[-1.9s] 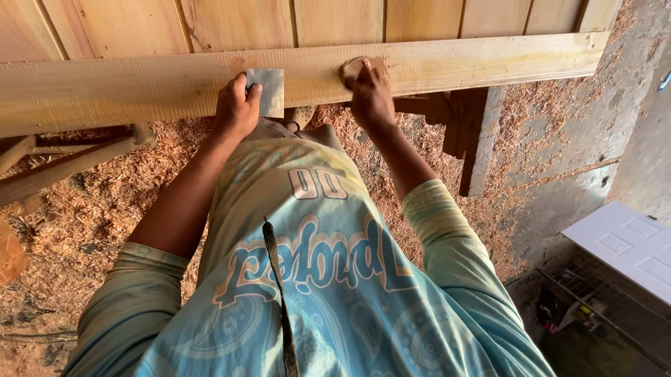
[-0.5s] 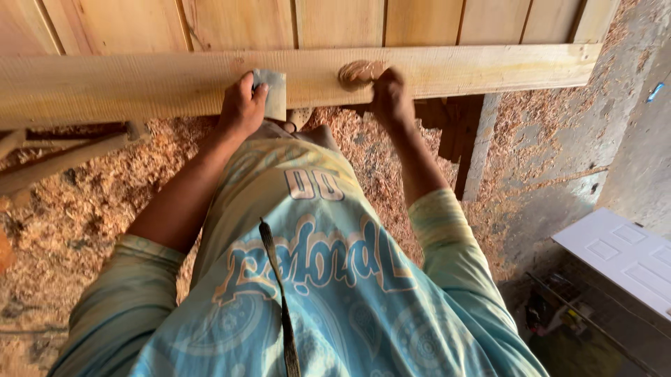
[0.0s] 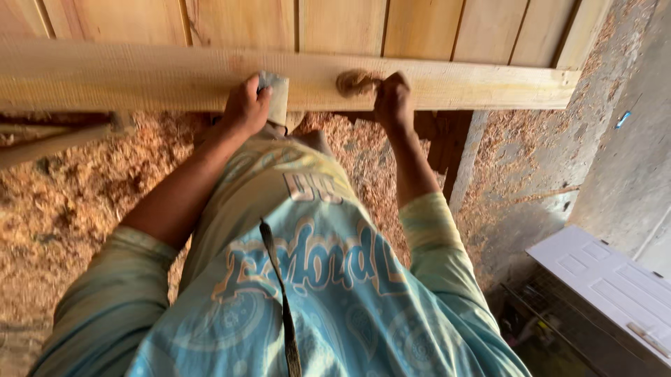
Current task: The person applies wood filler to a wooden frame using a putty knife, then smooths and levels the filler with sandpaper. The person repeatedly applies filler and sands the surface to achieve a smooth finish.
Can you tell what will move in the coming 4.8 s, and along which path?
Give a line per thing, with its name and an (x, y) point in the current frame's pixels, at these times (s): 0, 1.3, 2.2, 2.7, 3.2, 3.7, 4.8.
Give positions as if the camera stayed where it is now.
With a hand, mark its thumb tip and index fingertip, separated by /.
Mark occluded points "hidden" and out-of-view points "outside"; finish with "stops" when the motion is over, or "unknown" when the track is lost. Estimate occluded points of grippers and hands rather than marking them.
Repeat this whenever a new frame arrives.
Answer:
square metal scraper blade: (274, 96) (363, 64) (439, 61) (332, 22) (248, 77) (323, 65) (391, 40)
square metal scraper blade: (373, 81) (454, 111) (479, 112) (401, 81) (333, 74) (391, 116) (451, 104)
left hand: (270, 85)/(265, 81) (356, 49)/(362, 46) (416, 43)/(423, 48) (310, 14)/(318, 12) (223, 77)/(233, 71) (299, 54)/(307, 51) (362, 30)/(379, 32)
right hand: (377, 80)/(368, 78) (461, 117)/(464, 103) (468, 132)/(471, 108) (408, 81)/(407, 73) (334, 81)/(331, 73) (408, 130)/(407, 112) (459, 119)/(456, 104)

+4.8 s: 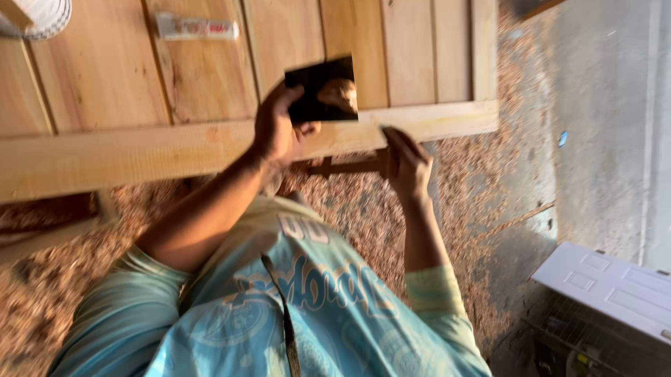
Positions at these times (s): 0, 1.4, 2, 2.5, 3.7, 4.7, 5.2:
square metal scraper blade: (322, 90) (230, 94) (199, 102) (150, 106) (65, 197) (8, 280) outside
square metal scraper blade: (384, 131) (320, 124) (257, 117) (218, 135) (179, 78) (115, 146) outside
left hand: (299, 86)/(312, 86) (202, 86)/(207, 91) (169, 93)/(179, 87) (123, 109)/(130, 105) (34, 209)/(37, 189) outside outside
right hand: (394, 141)/(388, 131) (333, 123)/(336, 123) (274, 125)/(261, 113) (218, 126)/(205, 138) (174, 74)/(164, 72) (105, 140)/(101, 128) outside

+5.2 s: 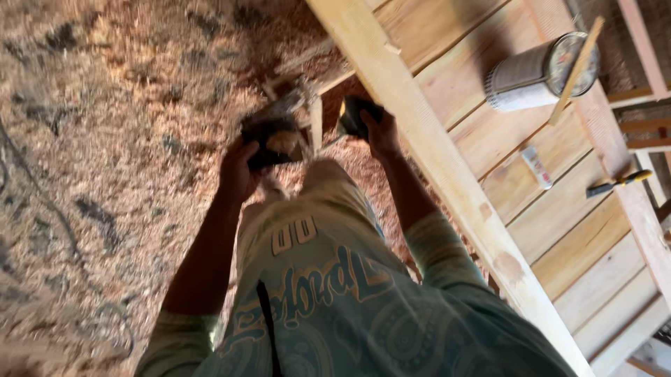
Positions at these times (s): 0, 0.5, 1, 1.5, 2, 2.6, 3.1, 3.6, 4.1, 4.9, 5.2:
square metal scraper blade: (273, 141) (187, 76) outside outside outside outside outside outside outside outside outside
square metal scraper blade: (359, 117) (333, 23) outside outside outside outside outside outside outside outside outside
left hand: (254, 144)/(259, 130) (165, 75)/(177, 65) outside outside outside outside outside outside outside outside outside
right hand: (360, 107)/(358, 99) (329, 11)/(334, 5) outside outside outside outside outside outside outside outside outside

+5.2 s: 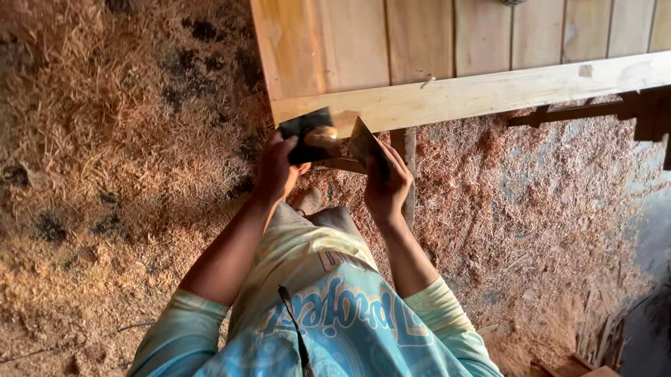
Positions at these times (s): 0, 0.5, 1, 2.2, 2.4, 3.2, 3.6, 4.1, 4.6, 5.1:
square metal scraper blade: (309, 136) (406, 144) (502, 205) (640, 173) (652, 168) outside outside outside outside outside
square metal scraper blade: (367, 147) (466, 174) (530, 241) outside outside outside outside outside outside outside
left hand: (294, 136)/(299, 131) (389, 139)/(394, 127) (496, 193)/(500, 189) (639, 164)/(639, 163) (654, 157)/(650, 157) outside outside outside outside outside
right hand: (372, 156)/(372, 139) (463, 197)/(476, 182) (533, 244)/(540, 237) outside outside outside outside outside outside outside

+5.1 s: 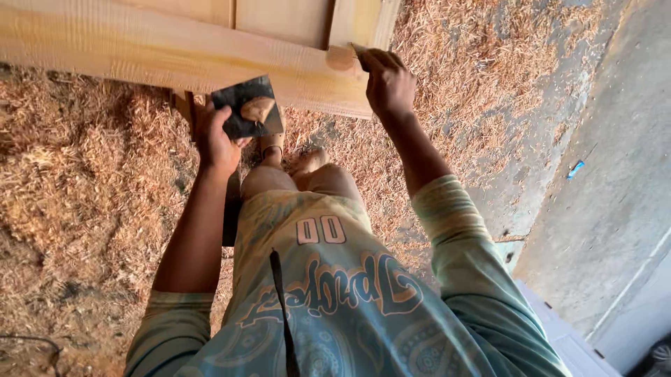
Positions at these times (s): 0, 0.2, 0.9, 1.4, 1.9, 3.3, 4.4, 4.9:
square metal scraper blade: (247, 108) (261, 109) (273, 116) (271, 117) (295, 115) (372, 90) outside outside
square metal scraper blade: (362, 57) (363, 86) (342, 69) (361, 95) (350, 95) (432, 80) outside outside
left hand: (226, 106)/(230, 98) (238, 109)/(246, 101) (252, 112)/(260, 104) (252, 113)/(261, 108) (275, 108)/(286, 99) (361, 88)/(362, 73) outside outside
right hand: (369, 63)/(353, 59) (363, 77)/(353, 77) (347, 66)/(333, 58) (371, 93)/(348, 76) (354, 91)/(343, 85) (438, 78)/(433, 66) outside outside

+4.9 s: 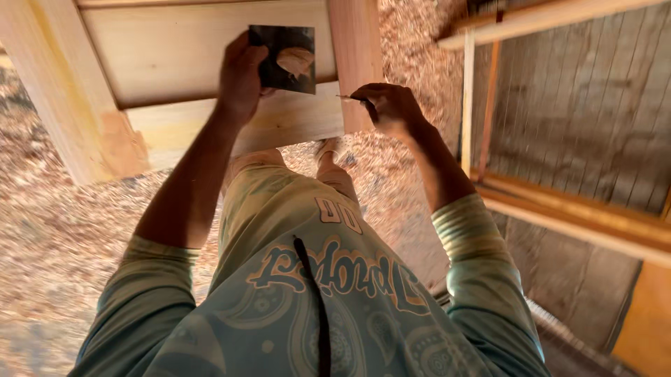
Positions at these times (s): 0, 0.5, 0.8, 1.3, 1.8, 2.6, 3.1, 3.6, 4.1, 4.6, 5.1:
square metal scraper blade: (282, 60) (307, 162) (323, 174) (330, 190) (372, 187) (364, 206) (359, 202) (361, 176) (386, 72) outside (379, 33)
square metal scraper blade: (358, 102) (351, 95) (343, 104) (355, 60) (373, 120) (368, 113) (356, 88) (350, 79) outside outside outside
left hand: (265, 45)/(272, 42) (296, 172)/(296, 167) (311, 186)/(309, 179) (324, 201)/(322, 195) (369, 199)/(368, 197) (361, 218)/(359, 217) (356, 213)/(355, 210) (356, 190)/(356, 186) (377, 89)/(373, 77) outside (376, 55)/(376, 54)
right hand: (364, 100)/(355, 98) (364, 96)/(352, 90) (352, 96)/(343, 96) (364, 69)/(352, 68) (374, 116)/(362, 125) (363, 111)/(359, 120) (364, 89)/(352, 94) (366, 83)/(354, 85) outside outside outside

